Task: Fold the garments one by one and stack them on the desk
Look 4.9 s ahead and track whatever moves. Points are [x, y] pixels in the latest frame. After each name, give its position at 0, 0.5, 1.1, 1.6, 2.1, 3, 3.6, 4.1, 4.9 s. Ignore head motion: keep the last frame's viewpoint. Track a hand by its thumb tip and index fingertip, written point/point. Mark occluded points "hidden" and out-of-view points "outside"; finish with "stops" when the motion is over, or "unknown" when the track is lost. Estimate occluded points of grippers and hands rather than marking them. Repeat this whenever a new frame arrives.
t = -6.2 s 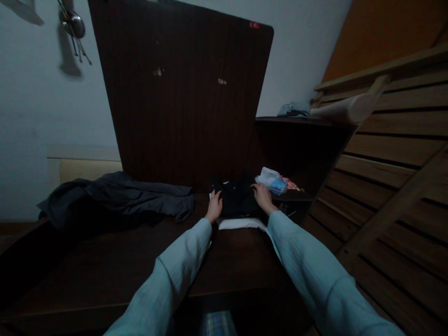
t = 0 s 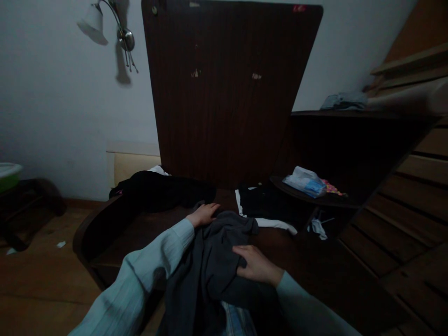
gray T-shirt: [214, 263] [237, 266] [225, 261] [230, 264] [230, 266] [220, 262] [227, 255] [221, 258] [213, 261]
left hand: [215, 219]/[220, 206] [199, 224]/[197, 212] [188, 214]/[187, 211] [175, 212]/[172, 214] [173, 227]/[173, 220] [187, 250]/[194, 239] [171, 232]/[172, 236] [193, 246]/[192, 232] [118, 244]/[135, 232]
right hand: [241, 269]/[232, 263] [297, 249]/[285, 244] [249, 220]/[245, 219] [268, 201]/[263, 202] [261, 206]/[257, 208] [245, 243]/[244, 236] [294, 207]/[293, 200] [238, 256]/[234, 239] [238, 256]/[234, 239]

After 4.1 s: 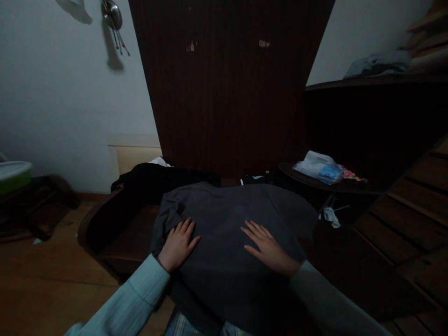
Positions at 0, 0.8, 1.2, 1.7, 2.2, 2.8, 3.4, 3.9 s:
gray T-shirt: [227, 250] [219, 253] [223, 252] [220, 254] [219, 253] [224, 258] [229, 256] [228, 254]
left hand: [198, 238]/[197, 225] [121, 238]/[138, 226] [129, 255]/[131, 251] [125, 258]/[121, 259] [119, 230]/[124, 229] [146, 209]/[153, 203] [178, 222]/[175, 223] [162, 231]/[163, 219]
right hand: [245, 248]/[240, 230] [244, 247]/[240, 230] [244, 248]/[240, 230] [244, 247]/[240, 230] [246, 249]/[242, 232] [214, 250]/[211, 231] [232, 216]/[223, 222] [212, 220]/[214, 215]

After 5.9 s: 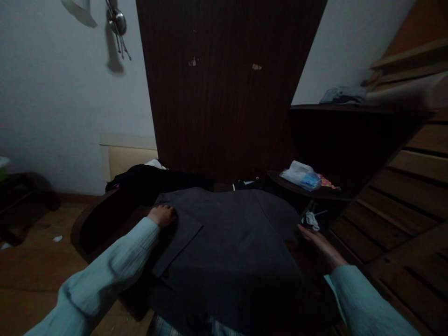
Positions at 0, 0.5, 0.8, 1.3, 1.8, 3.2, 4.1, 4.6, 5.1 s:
gray T-shirt: [224, 254] [222, 252] [214, 255] [214, 253] [213, 252] [204, 247] [213, 247] stops
left hand: [176, 217]/[176, 212] [203, 222]/[202, 213] unknown
right hand: [299, 225]/[299, 229] [298, 212]/[299, 211] [248, 242]/[233, 227] [242, 235]/[236, 227] [239, 202]/[248, 198] unknown

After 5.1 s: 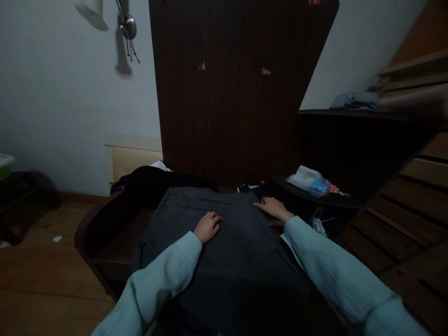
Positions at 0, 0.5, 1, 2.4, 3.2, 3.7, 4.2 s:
gray T-shirt: [221, 257] [222, 259] [209, 259] [213, 271] [220, 260] [218, 259] [214, 255]
left hand: [217, 225]/[223, 222] [217, 226]/[224, 221] [153, 230]/[144, 221] [147, 316]/[149, 305] [198, 274]/[204, 259] [202, 278]/[200, 256] [203, 289]/[200, 257]
right hand: [254, 203]/[262, 208] [247, 202]/[248, 200] [188, 224]/[188, 224] [193, 211]/[193, 212] [203, 197]/[205, 197] [199, 192]/[200, 185] [194, 186]/[191, 183]

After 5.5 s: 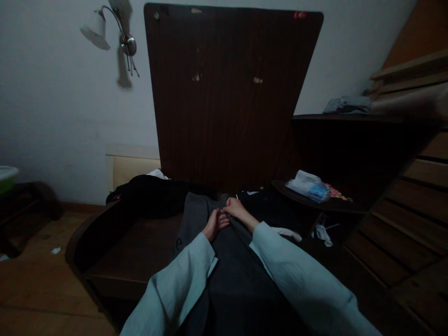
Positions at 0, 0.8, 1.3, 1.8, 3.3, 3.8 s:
gray T-shirt: [225, 266] [230, 272] [223, 267] [220, 267] stops
left hand: [222, 208]/[231, 213] [225, 212]/[227, 214] [220, 204]/[225, 206] [217, 208]/[214, 199] [211, 224]/[211, 226] [212, 219]/[213, 222]
right hand: [223, 211]/[225, 209] [290, 308]/[287, 306] unknown

